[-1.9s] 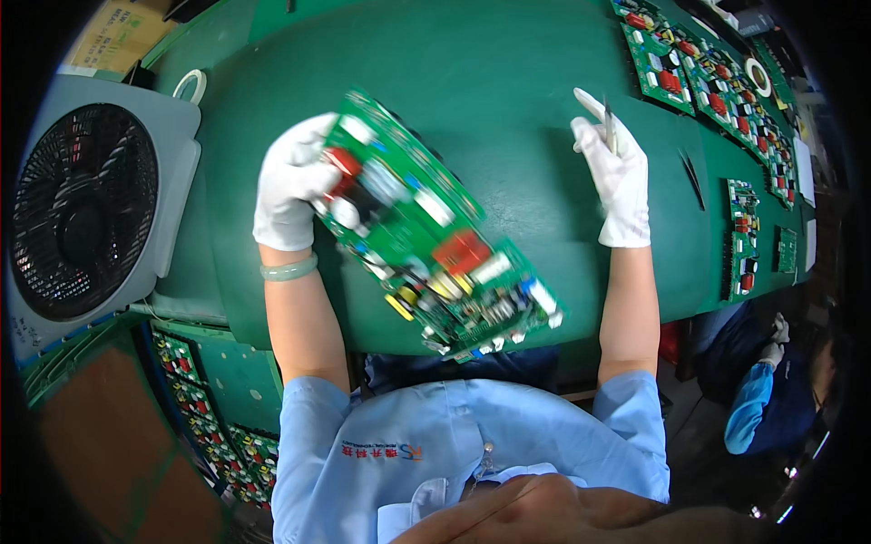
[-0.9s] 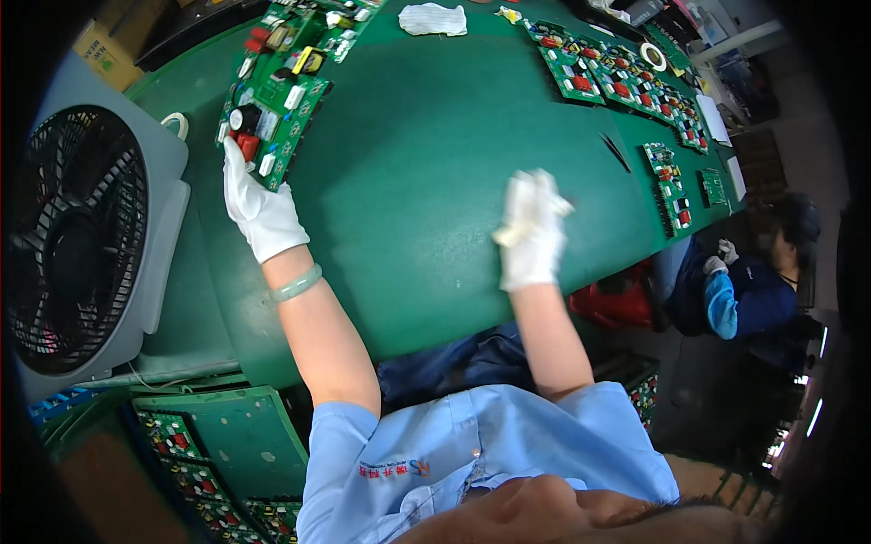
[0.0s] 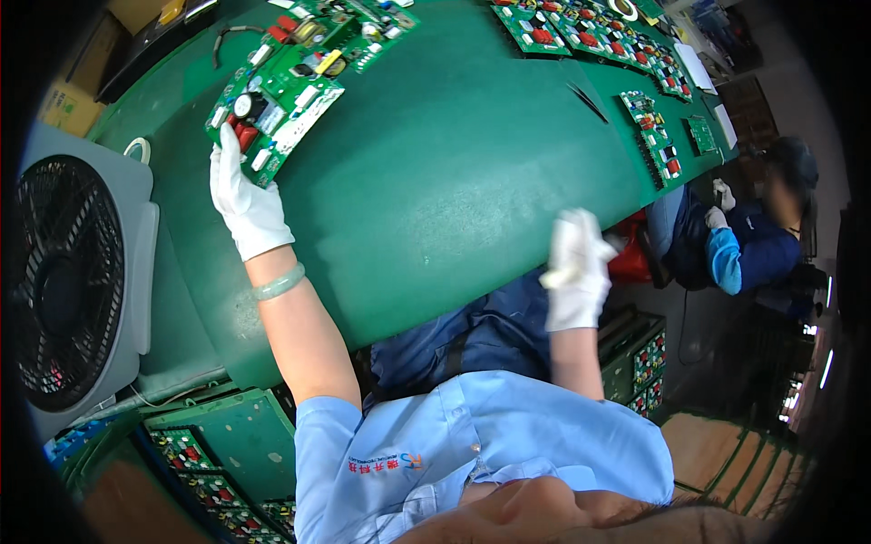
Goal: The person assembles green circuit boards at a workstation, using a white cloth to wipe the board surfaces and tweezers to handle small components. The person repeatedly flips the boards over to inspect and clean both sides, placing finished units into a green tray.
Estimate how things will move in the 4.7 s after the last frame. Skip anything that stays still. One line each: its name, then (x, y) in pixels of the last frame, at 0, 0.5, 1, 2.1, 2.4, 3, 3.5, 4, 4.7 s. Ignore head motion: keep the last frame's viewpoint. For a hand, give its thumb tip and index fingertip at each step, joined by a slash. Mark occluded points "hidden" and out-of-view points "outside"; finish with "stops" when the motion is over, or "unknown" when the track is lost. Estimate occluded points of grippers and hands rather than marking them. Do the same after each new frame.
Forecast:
large green circuit board: (299, 79) (416, 109) (439, 126) (412, 141) (413, 143) (395, 132) stops
flat metal blade with taped handle: (569, 272) (592, 151) (564, 103) (499, 100) (500, 101) hidden hidden hidden hidden
left hand: (236, 136)/(230, 121) (343, 116)/(330, 98) (345, 122)/(361, 110) (319, 142)/(327, 135) (324, 144)/(330, 135) (348, 127)/(348, 129) (356, 125)/(351, 125) stops
right hand: (592, 234)/(581, 218) (573, 135)/(564, 114) (531, 113)/(527, 88) (477, 100)/(469, 103) (477, 99)/(469, 103) (468, 129)/(451, 109) (453, 170)/(433, 151) stops

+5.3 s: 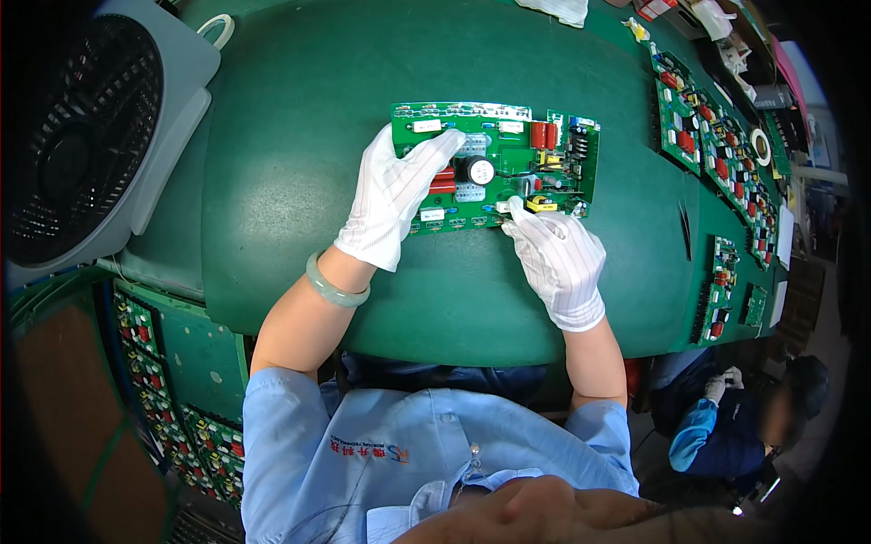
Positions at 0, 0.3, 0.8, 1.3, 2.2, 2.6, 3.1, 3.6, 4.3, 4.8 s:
flat metal blade with taped handle: hidden hidden hidden (621, 205) (612, 197) (623, 198) (636, 181) (614, 160) stops
left hand: (457, 141)/(448, 127) (457, 140)/(446, 129) (453, 136)/(443, 126) (453, 137)/(445, 123) (387, 106)/(426, 114) (386, 112)/(416, 106) (374, 113)/(392, 102) (362, 119)/(364, 82) (361, 124)/(365, 86) (366, 120)/(371, 87)
right hand: (525, 234)/(517, 209) (513, 237)/(515, 213) (575, 229)/(576, 229) (626, 174)/(625, 159) (604, 177)/(597, 166) (618, 186)/(607, 171) (614, 191)/(609, 174) (594, 177)/(586, 161) stops

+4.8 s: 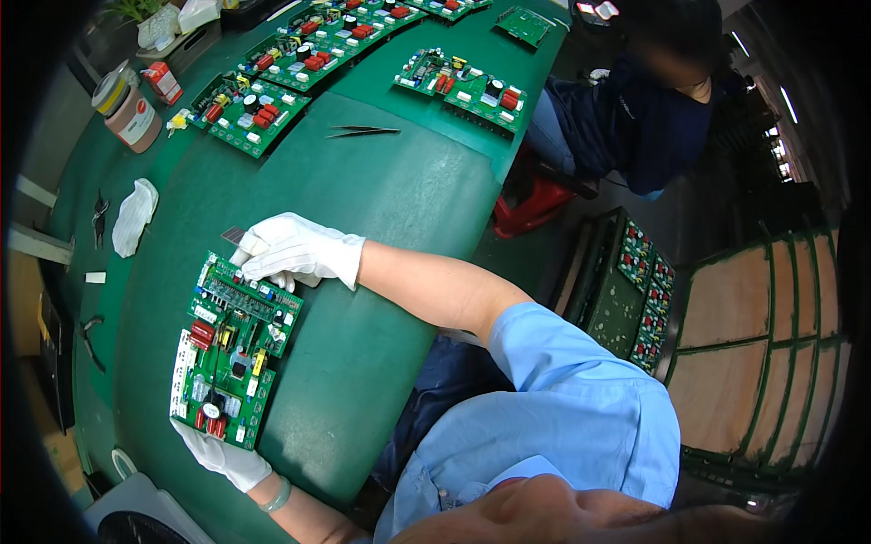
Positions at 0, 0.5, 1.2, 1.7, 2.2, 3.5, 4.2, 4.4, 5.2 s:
large green circuit board: (233, 352) (234, 353) (237, 359) (237, 360) (236, 358) (320, 371) (315, 384) (316, 386) (343, 375)
flat metal blade with taped handle: (240, 242) (242, 243) (253, 243) (254, 272) (256, 252) (379, 394) (365, 428) (357, 453) (410, 349)
left hand: (192, 422)/(175, 401) (191, 424)/(179, 408) (212, 438)/(181, 423) (240, 430)/(191, 402) (226, 430)/(196, 402) (296, 456)/(293, 410) (293, 449)/(291, 410) (296, 453)/(292, 408) (357, 428)/(322, 393)
right hand: (244, 277)/(239, 270) (246, 274)/(244, 270) (259, 272)/(254, 266) (261, 295)/(286, 281) (258, 283)/(255, 277) (384, 392)/(358, 381) (371, 428)/(347, 416) (364, 452)/(335, 435) (415, 355)/(404, 340)

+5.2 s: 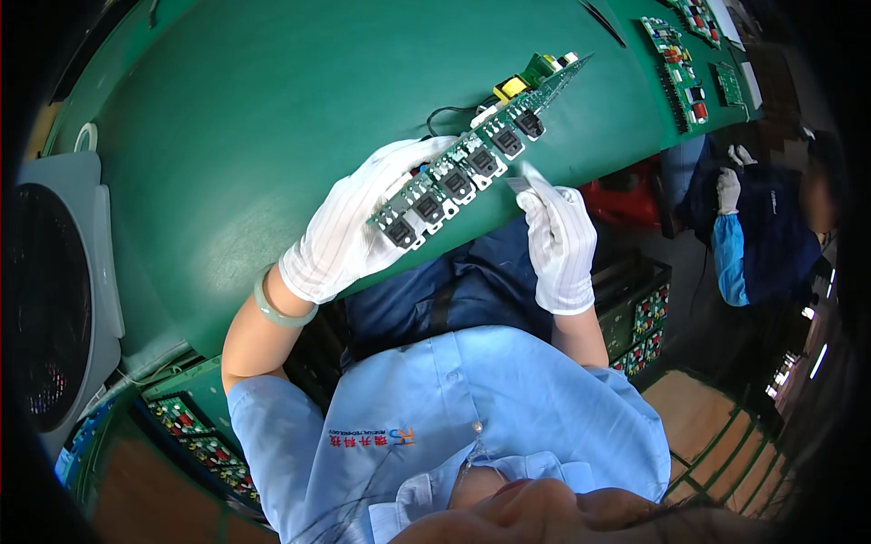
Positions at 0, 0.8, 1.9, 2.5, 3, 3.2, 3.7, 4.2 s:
flat metal blade with taped handle: (528, 192) (514, 187) (489, 180) stops
left hand: (430, 218)/(440, 147) (427, 218)/(447, 149) (418, 209)/(426, 154) (412, 215)/(418, 160) (413, 216)/(419, 165) (411, 212)/(418, 156) (415, 207)/(421, 148) unknown
right hand: (525, 201)/(532, 178) (509, 191)/(509, 182) (494, 193)/(505, 187) stops

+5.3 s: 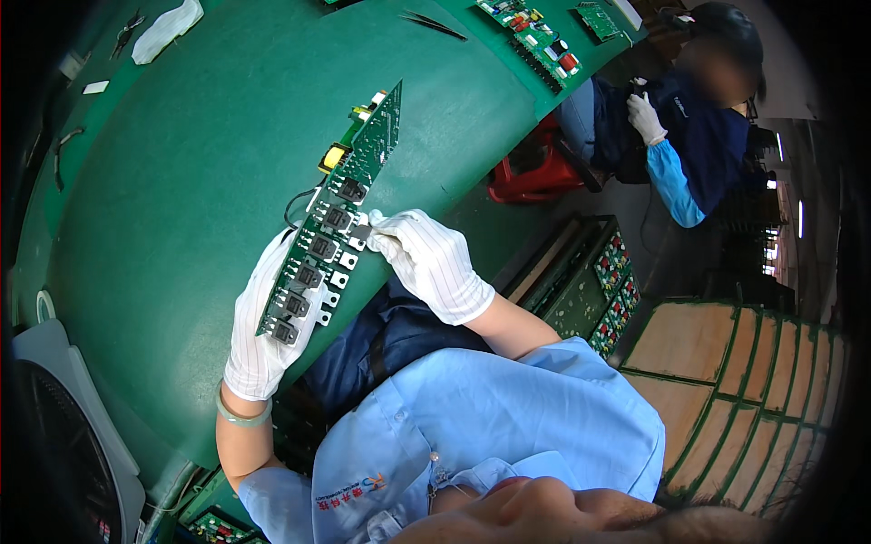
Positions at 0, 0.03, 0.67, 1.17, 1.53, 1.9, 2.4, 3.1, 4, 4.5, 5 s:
flat metal blade with taped handle: (370, 235) (370, 236) (370, 237) (370, 235) (372, 233) (374, 232) (375, 232) (375, 232) (414, 230) (428, 237) (401, 233)

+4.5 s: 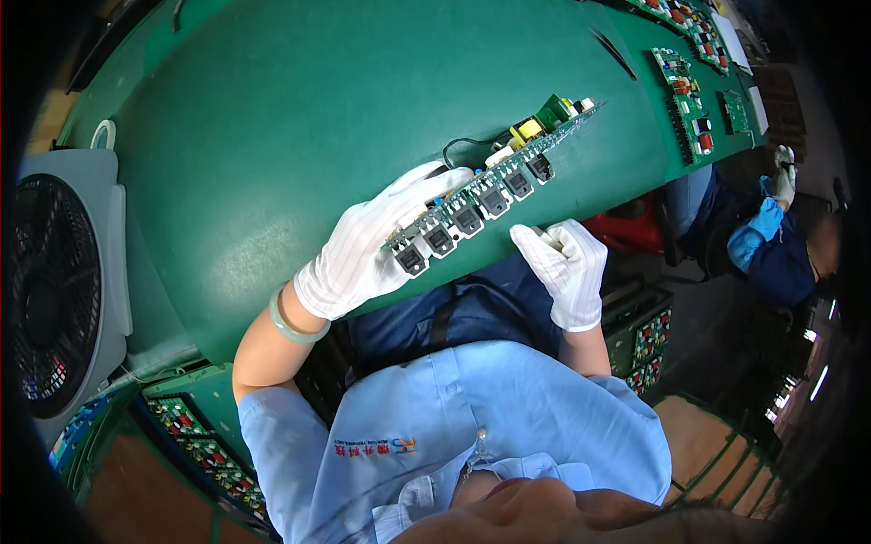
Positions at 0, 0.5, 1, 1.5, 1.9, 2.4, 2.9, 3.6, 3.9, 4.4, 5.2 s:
large green circuit board: (493, 180) (491, 179) (493, 181) (494, 180) (500, 184) (496, 187) (511, 181) (489, 168) (482, 149) (392, 163) (448, 170)
flat metal blade with taped handle: (547, 239) (529, 224) (528, 227) (528, 228) (546, 230) (550, 247) (517, 264) (464, 292) (512, 262) (468, 233) (584, 150)
left hand: (441, 239)/(458, 177) (440, 235)/(454, 174) (444, 236)/(455, 175) (445, 237)/(456, 178) (434, 258)/(457, 182) (435, 264)/(469, 180) (440, 259)/(473, 182) (419, 248)/(450, 183) (393, 197)/(399, 179) (371, 246)/(387, 207) (384, 204)/(347, 118)
right hand: (518, 239)/(546, 248) (513, 218)/(526, 201) (508, 219)/(522, 209) (510, 219)/(522, 212) (522, 219)/(533, 211) (522, 241)/(535, 249) (482, 255)/(482, 237) (460, 259)/(430, 253) (506, 228)/(479, 223) (444, 248)/(453, 186) (559, 164)/(529, 112)

